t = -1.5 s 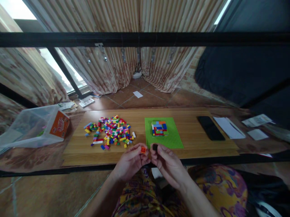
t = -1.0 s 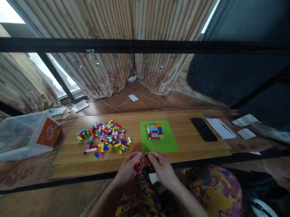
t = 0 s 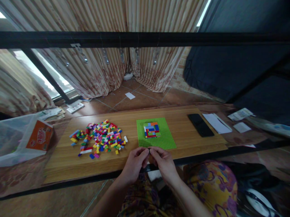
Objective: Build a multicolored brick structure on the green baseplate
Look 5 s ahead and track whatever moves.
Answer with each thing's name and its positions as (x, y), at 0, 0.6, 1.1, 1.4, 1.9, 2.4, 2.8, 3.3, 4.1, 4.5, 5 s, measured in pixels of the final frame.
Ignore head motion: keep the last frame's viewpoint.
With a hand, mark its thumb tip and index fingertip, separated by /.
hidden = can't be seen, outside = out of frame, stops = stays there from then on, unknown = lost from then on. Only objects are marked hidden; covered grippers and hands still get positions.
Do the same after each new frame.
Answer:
small dark brick: (149, 149) (155, 141) (157, 124) (153, 125) stops
small black brick: (148, 149) (144, 147) (143, 146) (141, 142) stops
left hand: (150, 150)/(149, 156) (144, 147)/(143, 150) (143, 146)/(141, 148) (142, 142)/(141, 142) (142, 140)/(141, 141) (142, 142)/(140, 142) (140, 144)/(139, 144) (140, 144)/(139, 144) (140, 144)/(139, 145) (140, 144)/(139, 145) (141, 142)/(140, 143)
right hand: (150, 149)/(147, 149) (156, 142)/(156, 140) (157, 127)/(155, 125) (154, 126)/(152, 128) (154, 125)/(152, 127) (155, 128)/(151, 128) (152, 126)/(152, 129) (153, 126)/(153, 126) (155, 126)/(153, 127) (155, 122)/(155, 123) (153, 124)/(153, 123)

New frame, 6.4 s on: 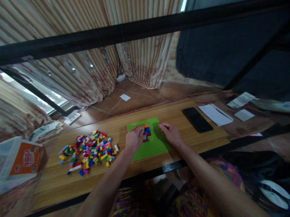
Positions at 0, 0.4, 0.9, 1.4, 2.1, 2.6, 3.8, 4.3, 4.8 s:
small orange brick: hidden hidden hidden hidden hidden hidden (134, 156) (134, 161) (137, 170)
left hand: (142, 131)/(145, 131) (143, 131)/(145, 132) (144, 134)/(147, 132) (143, 134)/(146, 131) (143, 132)/(144, 131) (144, 132)/(144, 132) (123, 146)/(136, 147) (132, 157)/(137, 157) (136, 169)/(138, 171)
right hand: (160, 126)/(158, 127) (160, 127)/(158, 128) (160, 128)/(158, 128) (160, 128)/(158, 129) (160, 129)/(158, 129) (155, 126)/(154, 126) (148, 142)/(146, 141) (137, 164)/(134, 160) (137, 172)/(134, 171)

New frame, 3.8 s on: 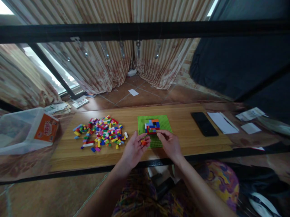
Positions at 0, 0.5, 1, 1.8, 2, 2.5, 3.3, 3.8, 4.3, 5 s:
small orange brick: (144, 143) (145, 147) (147, 155) (161, 126) (160, 128) stops
left hand: (135, 132)/(146, 136) (143, 143)/(147, 144) (146, 153)/(146, 156) (125, 134)/(128, 133) (124, 135)/(127, 131) (153, 134)/(156, 130) (155, 134)/(158, 131) (155, 133)/(157, 130) (156, 134)/(157, 132) (157, 133)/(158, 132)
right hand: (159, 134)/(156, 133) (146, 150)/(143, 147) (146, 157)/(143, 155) (160, 128)/(162, 126) (159, 128)/(160, 126) (160, 129)/(159, 127) (162, 130)/(159, 130) (164, 131)/(160, 130) stops

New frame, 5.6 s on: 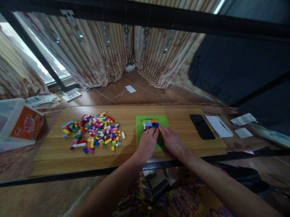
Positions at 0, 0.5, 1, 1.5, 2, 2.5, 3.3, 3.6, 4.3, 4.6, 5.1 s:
green baseplate with brick structure: (154, 132) (154, 132) (154, 132) (152, 131) (148, 130) (147, 131) stops
left hand: (156, 136)/(158, 130) (156, 136)/(158, 134) (138, 150)/(143, 140) (127, 155)/(130, 149) (127, 156)/(130, 150) (125, 159)/(129, 154) (117, 156)/(121, 154) (117, 158)/(121, 157) (75, 142)/(72, 135) (65, 135)/(63, 129) (83, 123)/(88, 115)
right hand: (164, 135)/(159, 128) (163, 138)/(158, 130) (167, 145)/(165, 135) (165, 144)/(162, 138) (166, 134)/(159, 131) (163, 133)/(158, 131) (159, 138)/(160, 133) (160, 137)/(160, 133) (161, 129)/(157, 126) stops

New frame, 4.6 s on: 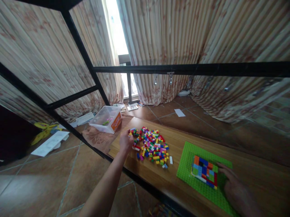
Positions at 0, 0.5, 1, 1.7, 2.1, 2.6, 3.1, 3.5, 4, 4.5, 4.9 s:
green baseplate with brick structure: (206, 174) (206, 173) (206, 173) (206, 173) (206, 173) (206, 173) (206, 173) (206, 173) (206, 173) (204, 173) (188, 164)
red and white brick stack: (136, 148) (136, 148) (136, 148) (136, 148) (141, 147) (138, 146) (141, 152) (180, 193) (180, 194) (178, 190) (178, 195)
small purple brick: hidden hidden hidden hidden hidden hidden hidden (178, 184) (174, 184) (170, 184) (170, 188)
left hand: (132, 136)/(132, 131) (142, 131)/(147, 126) (140, 131)/(145, 128) (134, 148)/(136, 144) (138, 146)/(139, 143) (137, 144)/(138, 140) (141, 142)/(142, 139) (154, 146)/(155, 144) (178, 199)/(184, 188) (176, 194)/(173, 188) (177, 199)/(172, 189)
right hand: (226, 181)/(217, 172) (226, 180)/(219, 174) (225, 178)/(218, 173) (226, 178)/(219, 173) (225, 179)/(218, 174) (225, 178)/(218, 173) (224, 177)/(218, 173) (225, 177)/(217, 172) (231, 177)/(223, 172) (226, 186)/(219, 177) (209, 176)/(202, 166)

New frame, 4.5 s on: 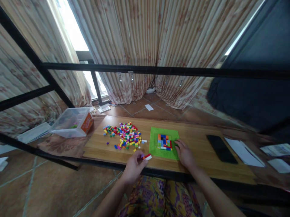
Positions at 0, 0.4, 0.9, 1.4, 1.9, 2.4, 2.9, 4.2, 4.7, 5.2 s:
green baseplate with brick structure: (164, 143) (156, 142) (164, 143) (168, 143) stops
red and white brick stack: (148, 157) (148, 161) (146, 158) (157, 157) (160, 161) (159, 154) (156, 152) (156, 152) (155, 152) (149, 154)
small purple brick: (142, 156) (142, 158) (141, 156) (156, 154) (160, 157) (171, 145) (167, 139) stops
left hand: (147, 161)/(145, 159) (148, 164)/(144, 160) (146, 161)/(143, 155) (157, 157)/(156, 150) (162, 160)/(161, 160) (162, 152)/(160, 155) (158, 151)/(157, 153) (158, 150)/(157, 153) (157, 150)/(157, 152) (151, 148)/(151, 155)
right hand: (176, 146)/(173, 142) (167, 144)/(163, 140) (176, 146)/(173, 142) (163, 154)/(160, 150) (161, 157)/(159, 158) (170, 146)/(169, 145) (168, 139)/(165, 138) (167, 136)/(166, 136) (162, 150)/(157, 146) (151, 150)/(149, 150)

